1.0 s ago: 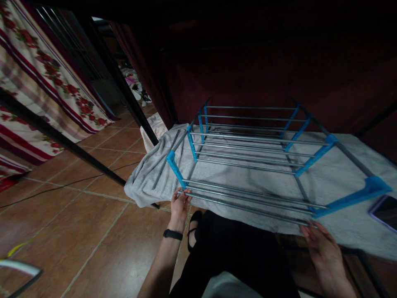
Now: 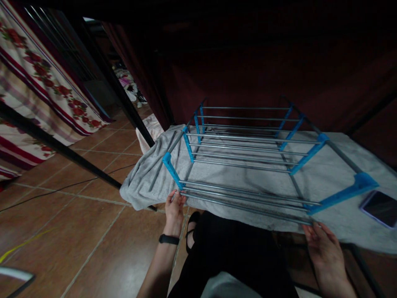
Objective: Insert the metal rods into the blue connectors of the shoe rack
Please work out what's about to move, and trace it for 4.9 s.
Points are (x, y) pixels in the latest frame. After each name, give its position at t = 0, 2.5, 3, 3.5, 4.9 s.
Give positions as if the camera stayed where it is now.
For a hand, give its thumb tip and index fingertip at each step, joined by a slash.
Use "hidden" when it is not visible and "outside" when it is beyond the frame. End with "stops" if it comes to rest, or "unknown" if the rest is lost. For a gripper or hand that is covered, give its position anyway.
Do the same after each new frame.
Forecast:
right hand: (314, 228)/(322, 227) (327, 217)/(329, 218) (326, 219)/(330, 221) (325, 219)/(331, 222) (312, 237)/(316, 237)

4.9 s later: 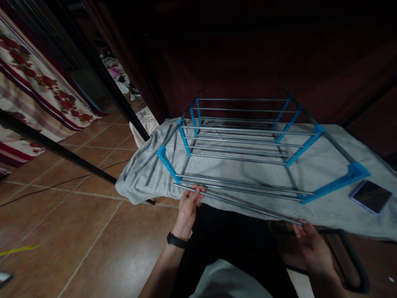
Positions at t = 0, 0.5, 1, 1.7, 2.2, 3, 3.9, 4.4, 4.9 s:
long silver metal rod: (231, 203) (230, 203) (231, 203) (230, 203) (228, 203) (224, 201) (218, 199) (210, 197) (200, 191)
left hand: (200, 189)/(196, 188) (201, 190)/(197, 190) (201, 190)/(197, 190) (201, 191)/(197, 191) (202, 191)/(198, 190) (204, 192)/(200, 189) (210, 194)/(207, 192) (215, 197)/(211, 194) (217, 197)/(213, 193)

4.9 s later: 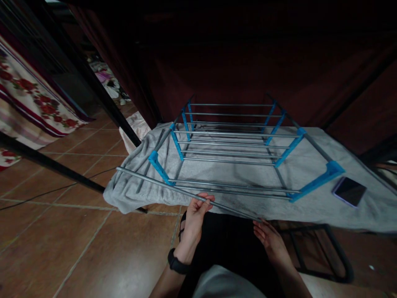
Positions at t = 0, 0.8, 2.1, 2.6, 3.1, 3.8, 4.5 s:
long silver metal rod: (194, 195) (176, 177) (264, 190) (266, 212) (270, 212) stops
left hand: (210, 200)/(207, 196) (222, 205)/(218, 199) (215, 211)/(222, 205) (210, 213)/(220, 208) (196, 209)/(203, 206) stops
right hand: (261, 224)/(261, 222) (244, 226)/(244, 224) (283, 212)/(279, 206) (300, 213)/(300, 211) (302, 214)/(306, 217) (299, 215)/(302, 217) (298, 216)/(302, 217)

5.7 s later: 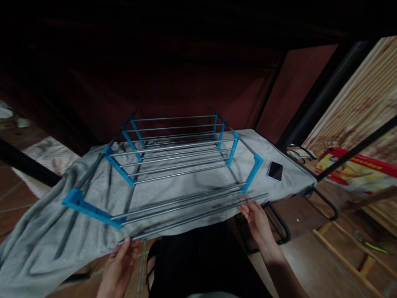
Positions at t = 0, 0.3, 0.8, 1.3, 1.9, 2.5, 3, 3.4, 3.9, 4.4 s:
long silver metal rod: (205, 214) (196, 213) (191, 214) (189, 216) (201, 216) (201, 218) (200, 217) (196, 216) (193, 214) (188, 214)
left hand: (134, 239)/(130, 240) (127, 240)/(124, 238) (119, 242)/(119, 242) (123, 241)/(122, 240) (127, 239)/(124, 238) (125, 238)/(119, 237) (123, 238)/(117, 238) (115, 246)/(113, 241) (116, 245)/(113, 244) (129, 237)/(125, 236)
right hand: (247, 200)/(248, 201) (245, 194)/(245, 194) (245, 191)/(245, 191) (246, 193)/(248, 197) (250, 199)/(252, 201) (252, 202)/(254, 202) (250, 201)/(252, 200) (247, 196)/(250, 198) (246, 192)/(248, 194) (244, 190)/(247, 196)

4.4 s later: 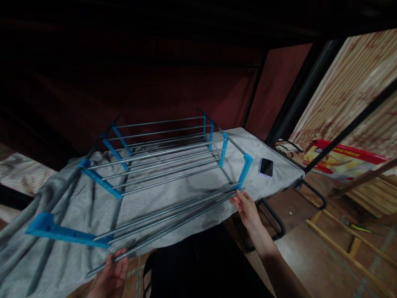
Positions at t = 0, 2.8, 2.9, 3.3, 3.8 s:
long silver metal rod: (181, 223) (202, 230) stops
left hand: (117, 256)/(113, 256) (133, 272)/(141, 247) (134, 270)/(142, 248) (137, 266)/(146, 248) (145, 257)/(148, 247)

